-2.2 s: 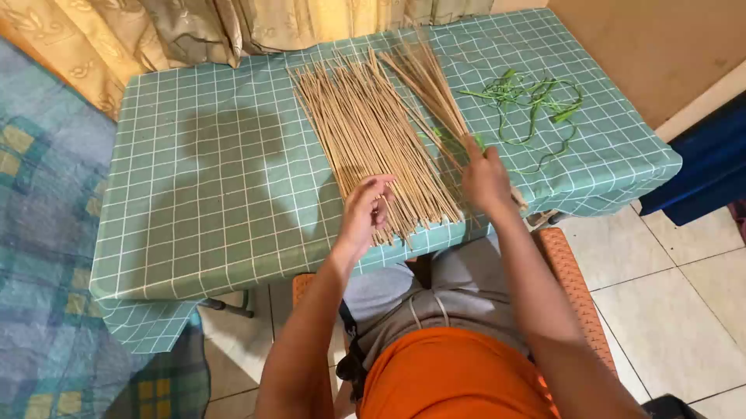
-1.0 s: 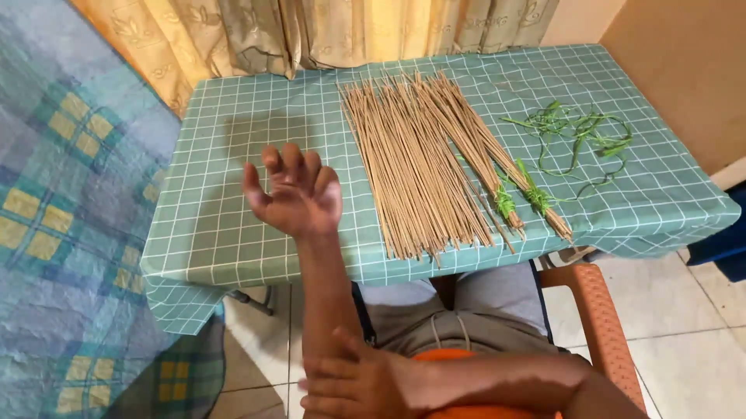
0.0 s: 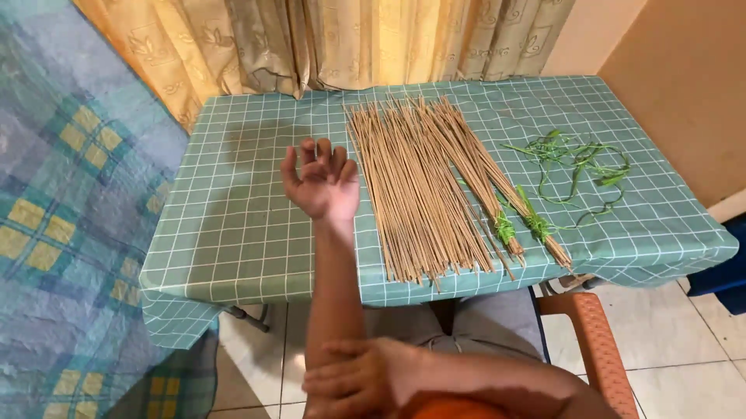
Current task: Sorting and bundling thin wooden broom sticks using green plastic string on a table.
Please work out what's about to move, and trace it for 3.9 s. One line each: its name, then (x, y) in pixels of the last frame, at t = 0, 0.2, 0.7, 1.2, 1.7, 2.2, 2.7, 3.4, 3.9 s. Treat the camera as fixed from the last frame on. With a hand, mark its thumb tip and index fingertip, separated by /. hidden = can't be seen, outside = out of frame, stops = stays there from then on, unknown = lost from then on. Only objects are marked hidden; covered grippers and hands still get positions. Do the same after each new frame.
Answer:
left hand: (292, 150)/(309, 150) (300, 148)/(316, 149) (342, 168)/(350, 157) (406, 195)/(419, 197) (416, 193)/(430, 204) (405, 189)/(420, 200) (418, 197)/(431, 201) (412, 193)/(421, 209) (410, 192)/(418, 209)
right hand: outside/(317, 415) outside/(306, 416) (391, 263)/(376, 242) (444, 228)/(448, 224) (454, 223)/(452, 216) (441, 225)/(439, 223) (465, 224)/(465, 222) (434, 271)/(427, 262) (440, 260)/(439, 252)

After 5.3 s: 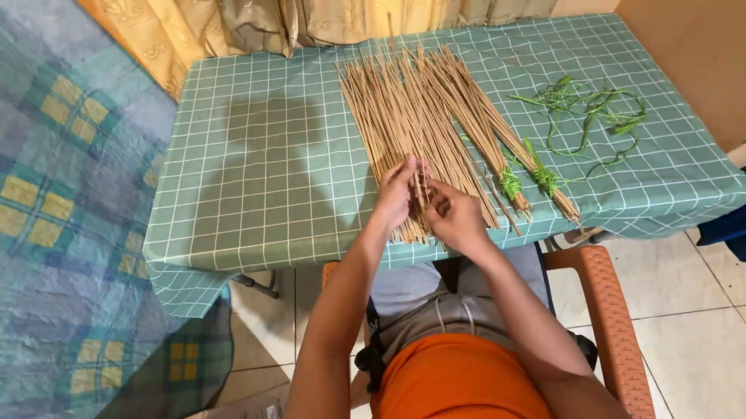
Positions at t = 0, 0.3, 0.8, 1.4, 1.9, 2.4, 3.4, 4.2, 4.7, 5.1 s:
untied handful of thin sticks: (408, 130) (400, 131) (391, 139) (363, 122) (383, 131) (385, 132) (405, 139) (408, 130) (380, 140) (379, 140)
left hand: (413, 155)/(426, 162) (410, 154)/(420, 162) (401, 152)/(414, 157) (380, 149)/(394, 154) (392, 155)/(409, 153) (395, 159)/(410, 158) (420, 169)/(427, 173) (425, 171)/(413, 152) (389, 161)/(401, 170) (389, 158)/(401, 172)
right hand: (430, 210)/(425, 185) (430, 213)/(419, 191) (437, 231)/(429, 200) (437, 237)/(429, 212) (449, 208)/(455, 201) (456, 212)/(459, 185) (446, 211)/(442, 185) (424, 217)/(426, 208) (416, 245)/(410, 221) (404, 230)/(409, 216)

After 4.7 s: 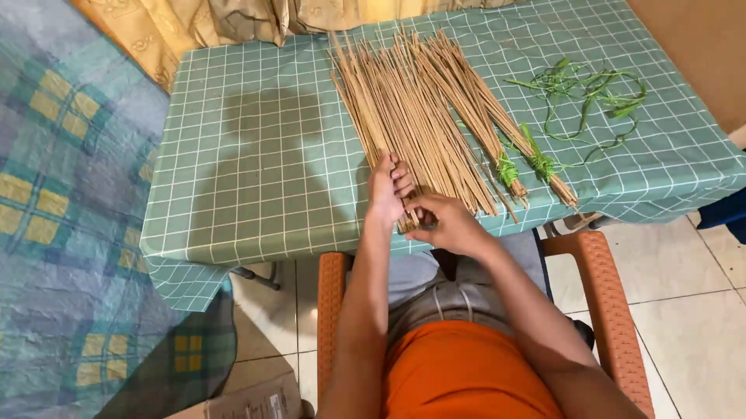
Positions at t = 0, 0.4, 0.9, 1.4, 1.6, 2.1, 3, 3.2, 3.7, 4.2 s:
untied handful of thin sticks: (373, 128) (372, 128) (389, 120) (390, 122) (387, 122) (385, 122) (379, 125) (381, 122) (382, 123) (373, 125)
left hand: (383, 149)/(396, 159) (383, 147)/(395, 161) (399, 149)/(411, 159) (400, 152)/(413, 160) (399, 153)/(413, 161) (403, 157)/(411, 150) (399, 152)/(404, 159) (400, 151)/(406, 158) (397, 149)/(407, 157) (398, 148)/(402, 162)
right hand: (411, 234)/(405, 210) (399, 219)/(404, 205) (469, 187)/(477, 186) (495, 173)/(495, 170) (472, 181)/(471, 175) (425, 202)/(426, 195) (474, 194)/(483, 191) (479, 191)/(484, 193) (493, 171)/(500, 157) (409, 223)/(413, 211)

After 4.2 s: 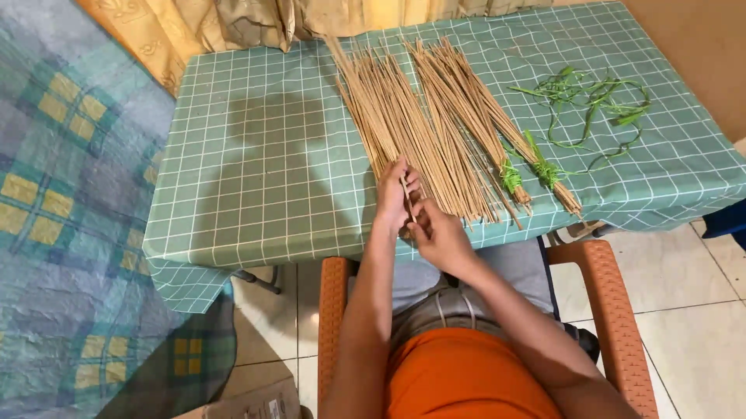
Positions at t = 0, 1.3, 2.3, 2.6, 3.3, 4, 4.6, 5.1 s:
untied handful of thin sticks: (377, 130) (376, 115) (378, 118) (387, 113) (381, 120) (389, 116) (388, 110) (388, 109)
left hand: (400, 154)/(405, 168) (382, 152)/(402, 169) (394, 149)/(409, 162) (409, 152)/(413, 170) (373, 152)/(404, 174) (390, 151)/(408, 172) stops
right hand: (411, 228)/(415, 216) (455, 210)/(466, 204) (438, 207)/(438, 175) (420, 222)/(412, 195) (409, 221)/(427, 217) (408, 229)/(424, 208) (467, 205)/(474, 203) (491, 175)/(493, 178)

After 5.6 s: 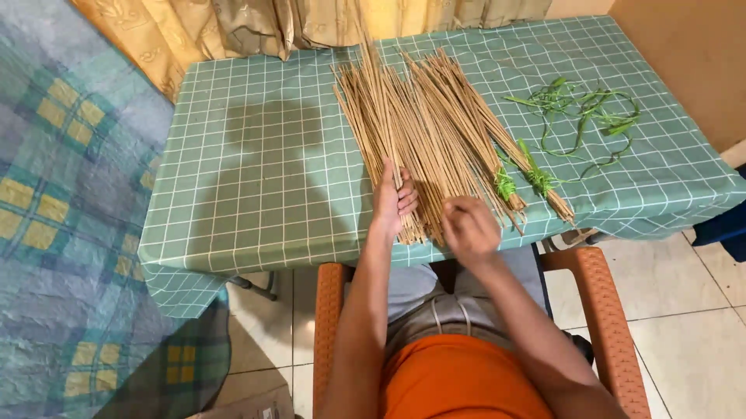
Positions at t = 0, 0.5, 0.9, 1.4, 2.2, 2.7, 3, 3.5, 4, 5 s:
untied handful of thin sticks: (384, 119) (400, 109) (386, 94) (400, 102) (381, 114) (386, 118) (385, 117) (387, 123) (377, 123) (389, 121)
left hand: (381, 157)/(407, 177) (417, 135)/(427, 158) (388, 119)/(423, 151) (401, 143)/(434, 168) (383, 160)/(413, 173) (384, 161)/(415, 175) (383, 159)/(412, 179) (414, 163)/(417, 190) (373, 163)/(402, 189) (384, 167)/(415, 196)
right hand: (447, 202)/(447, 212) (421, 215)/(424, 221) (436, 209)/(440, 208) (466, 192)/(457, 183) (472, 200)/(472, 181) (488, 208)/(491, 199) (476, 196)/(469, 189) (412, 215)/(418, 220) (414, 239)/(429, 234) (417, 240)/(426, 226)

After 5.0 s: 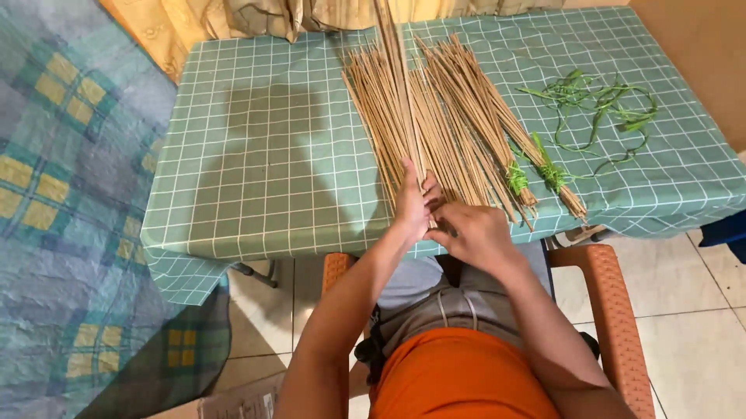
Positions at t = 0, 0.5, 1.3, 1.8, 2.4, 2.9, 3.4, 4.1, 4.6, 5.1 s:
untied handful of thin sticks: (406, 109) (390, 107) (414, 105) (405, 102) (413, 99) (407, 98) (417, 107) (403, 113) (405, 107) (406, 103)
left hand: (398, 158)/(429, 189) (386, 154)/(413, 182) (417, 154)/(441, 173) (425, 158)/(431, 177) (407, 150)/(434, 174) (412, 151)/(431, 173) (438, 163)/(418, 176) (428, 159)/(431, 180) (397, 151)/(421, 178) (400, 152)/(420, 182)
right hand: (428, 234)/(439, 220) (461, 216)/(475, 212) (452, 205)/(449, 199) (448, 200)/(451, 197) (451, 208)/(454, 192) (488, 188)/(494, 162) (421, 223)/(436, 200) (433, 271)/(429, 233) (418, 235)/(434, 224) (471, 207)/(473, 203)

